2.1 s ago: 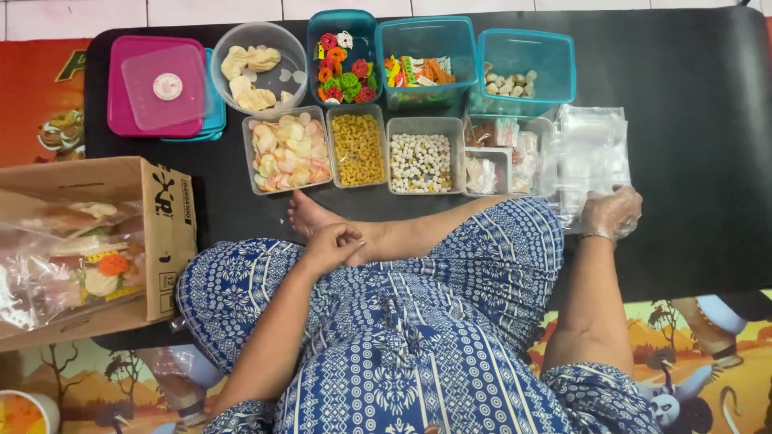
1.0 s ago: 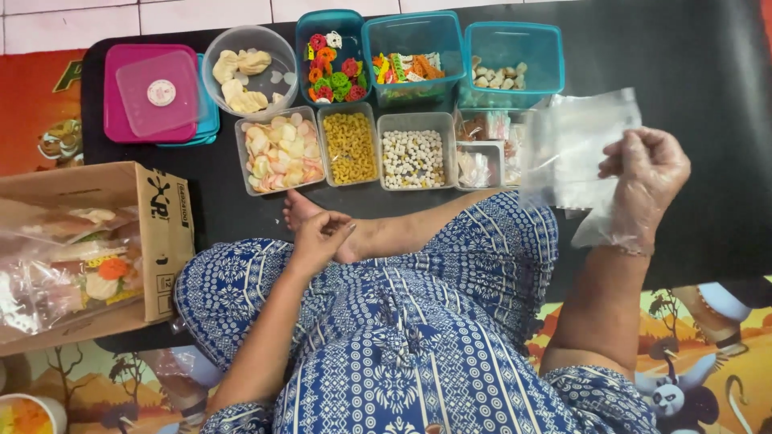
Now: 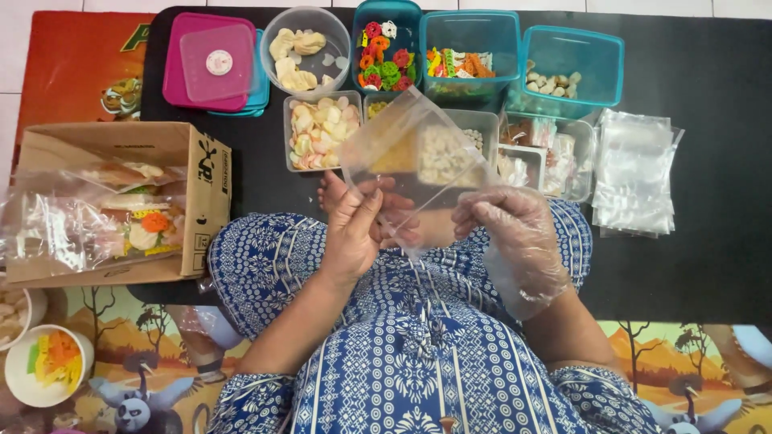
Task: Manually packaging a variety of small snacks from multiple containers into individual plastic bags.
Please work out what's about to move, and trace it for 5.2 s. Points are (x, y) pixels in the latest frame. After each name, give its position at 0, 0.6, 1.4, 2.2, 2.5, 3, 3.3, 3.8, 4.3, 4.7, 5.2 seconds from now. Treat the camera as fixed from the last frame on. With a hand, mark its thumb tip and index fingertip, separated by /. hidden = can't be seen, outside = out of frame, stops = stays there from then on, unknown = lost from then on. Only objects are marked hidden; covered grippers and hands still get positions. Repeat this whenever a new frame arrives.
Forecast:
clear plastic bag: (414, 169) (446, 184) (438, 219) (421, 204) (438, 192) (437, 204) (434, 204) (415, 205) (412, 193) (409, 207) (377, 208)
left hand: (377, 193)/(388, 178) (453, 240)/(447, 206) (430, 237)/(433, 209) (424, 226)/(429, 213) (429, 233)/(429, 217) (428, 241)/(418, 206) (428, 236)/(423, 210) (399, 205)/(399, 207) (395, 214)/(414, 191) (445, 253)/(419, 176) (430, 222)/(416, 183)
right hand: (476, 208)/(463, 201) (443, 209)/(444, 218) (430, 228)/(438, 216) (415, 230)/(427, 210) (419, 218)/(433, 203) (426, 220)/(426, 213) (421, 221)/(423, 216) (435, 206)/(440, 218) (444, 190)/(440, 187) (426, 206)/(422, 201) (437, 197)/(431, 179)

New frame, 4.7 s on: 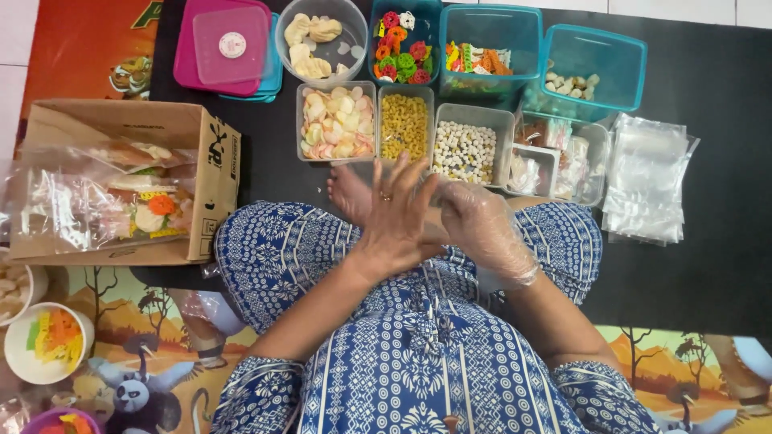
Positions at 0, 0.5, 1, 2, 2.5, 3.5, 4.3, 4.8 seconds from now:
clear plastic bag: (422, 203) (389, 203) (382, 197) (397, 202) (314, 155) (383, 167) (400, 179) (410, 168)
left hand: (458, 251)/(438, 172) (443, 219)/(432, 179) (441, 220)/(435, 173) (422, 220)/(412, 176) (335, 143)/(287, 114) (400, 175)/(371, 127) (418, 192)/(395, 137) (429, 187)/(400, 133)
right hand: (438, 202)/(435, 198) (451, 194)/(446, 175) (433, 215)/(413, 218) (424, 223)/(405, 213) (462, 155)/(454, 145) (550, 88)/(571, 82) (578, 68)/(584, 67) (436, 161)/(429, 130)

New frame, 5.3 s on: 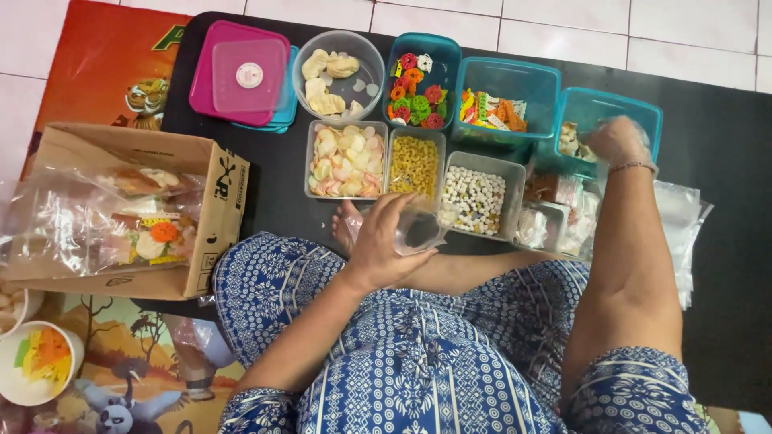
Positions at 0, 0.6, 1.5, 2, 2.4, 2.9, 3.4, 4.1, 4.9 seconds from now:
left hand: (437, 255)/(413, 197) (432, 250)/(416, 193) (421, 244)/(396, 188) (434, 249)/(412, 194) (431, 250)/(408, 193) (432, 253)/(410, 196) (426, 242)/(394, 185) (438, 253)/(405, 194) (435, 254)/(404, 196)
right hand: (583, 135)/(597, 142) (565, 139)/(563, 132) (488, 146)/(482, 131) (553, 146)/(566, 141) (587, 147)/(584, 143) (605, 140)/(610, 118) (425, 204)/(416, 174) (582, 164)/(565, 154) (568, 152)/(573, 153)

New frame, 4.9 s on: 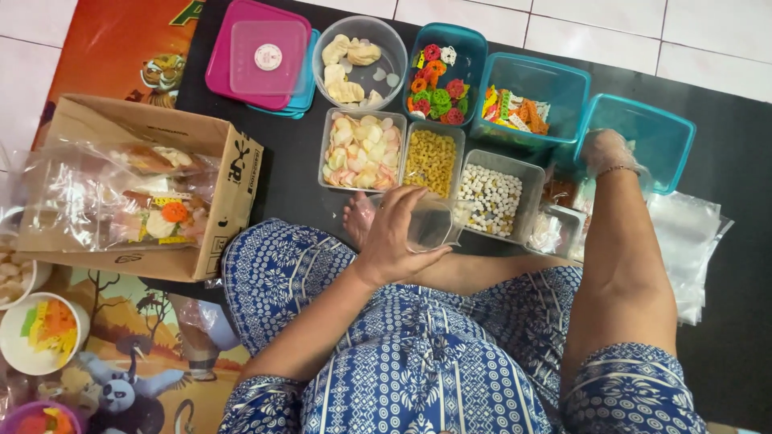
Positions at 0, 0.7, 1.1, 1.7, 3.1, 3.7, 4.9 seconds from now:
clear plastic bag: (431, 224) (425, 221) (430, 215) (435, 224) (427, 218) (426, 216) (418, 215)
left hand: (451, 250)/(425, 189) (443, 242)/(420, 184) (449, 240)/(422, 180) (452, 249)/(428, 189) (447, 241)/(419, 184) (444, 239)/(416, 183) (435, 231)/(399, 176)
right hand: (587, 155)/(592, 155) (585, 129)/(596, 121) (459, 202)/(461, 181) (589, 155)/(615, 150) (646, 139)/(641, 134) (599, 156)/(601, 155) (439, 190)/(461, 167)

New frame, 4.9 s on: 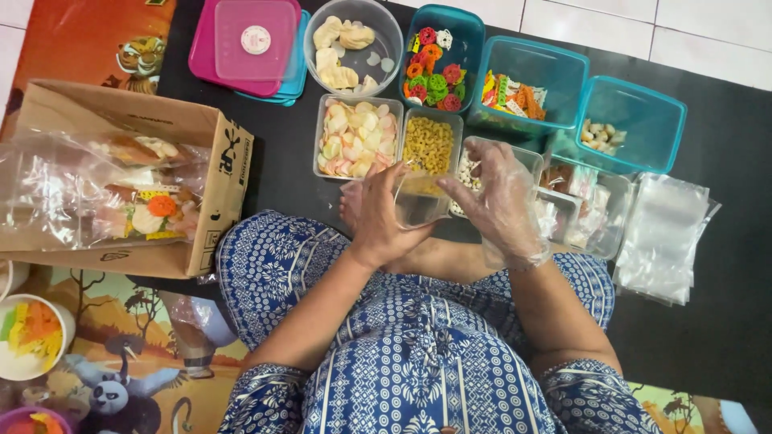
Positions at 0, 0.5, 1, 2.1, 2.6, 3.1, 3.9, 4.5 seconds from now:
clear plastic bag: (421, 203) (419, 200) (370, 186) (333, 150) (337, 143) (347, 150) (375, 181) (380, 182)
large cream-colored cracker: (339, 77) (339, 77) (339, 77) (339, 77) (335, 69) (402, 116) hidden hidden
left hand: (437, 218)/(402, 163) (434, 226)/(386, 168) (412, 208)/(337, 193) (364, 158)/(307, 127) (366, 150)/(312, 120) (377, 153)/(321, 131) (396, 184)/(401, 158) (410, 187)/(407, 160)
right hand: (442, 176)/(465, 153) (432, 184)/(432, 186) (446, 183)/(441, 171) (359, 62)/(376, 73) (346, 75)/(349, 70) (414, 124)/(422, 107) (382, 195)/(378, 184) (384, 180)/(377, 157)

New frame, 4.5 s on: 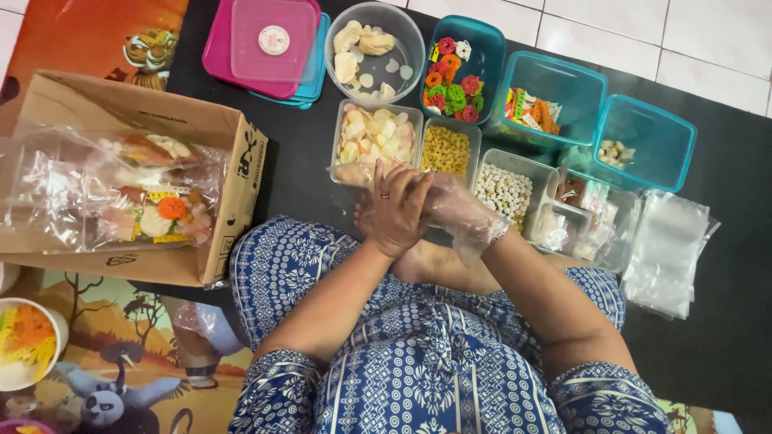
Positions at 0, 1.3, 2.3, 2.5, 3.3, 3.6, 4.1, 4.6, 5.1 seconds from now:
clear plastic bag: (404, 193) (426, 187) (430, 178) (433, 184) (430, 186) (431, 187) (432, 189) (435, 187) (448, 194)
left hand: (433, 200)/(433, 172) (399, 164)/(395, 161) (412, 169)/(398, 164) (413, 168)/(401, 162) (412, 170)/(398, 167) (413, 173)/(399, 167) (415, 178)/(404, 167) (417, 179)/(403, 162) (438, 231)/(424, 151)
right hand: (409, 191)/(401, 168) (445, 199)/(448, 185) (476, 193)/(459, 172) (460, 197)/(446, 186) (448, 204)/(445, 200) (444, 203)/(442, 208) (445, 205)/(437, 188) (457, 199)/(444, 192) (476, 191)/(450, 182)

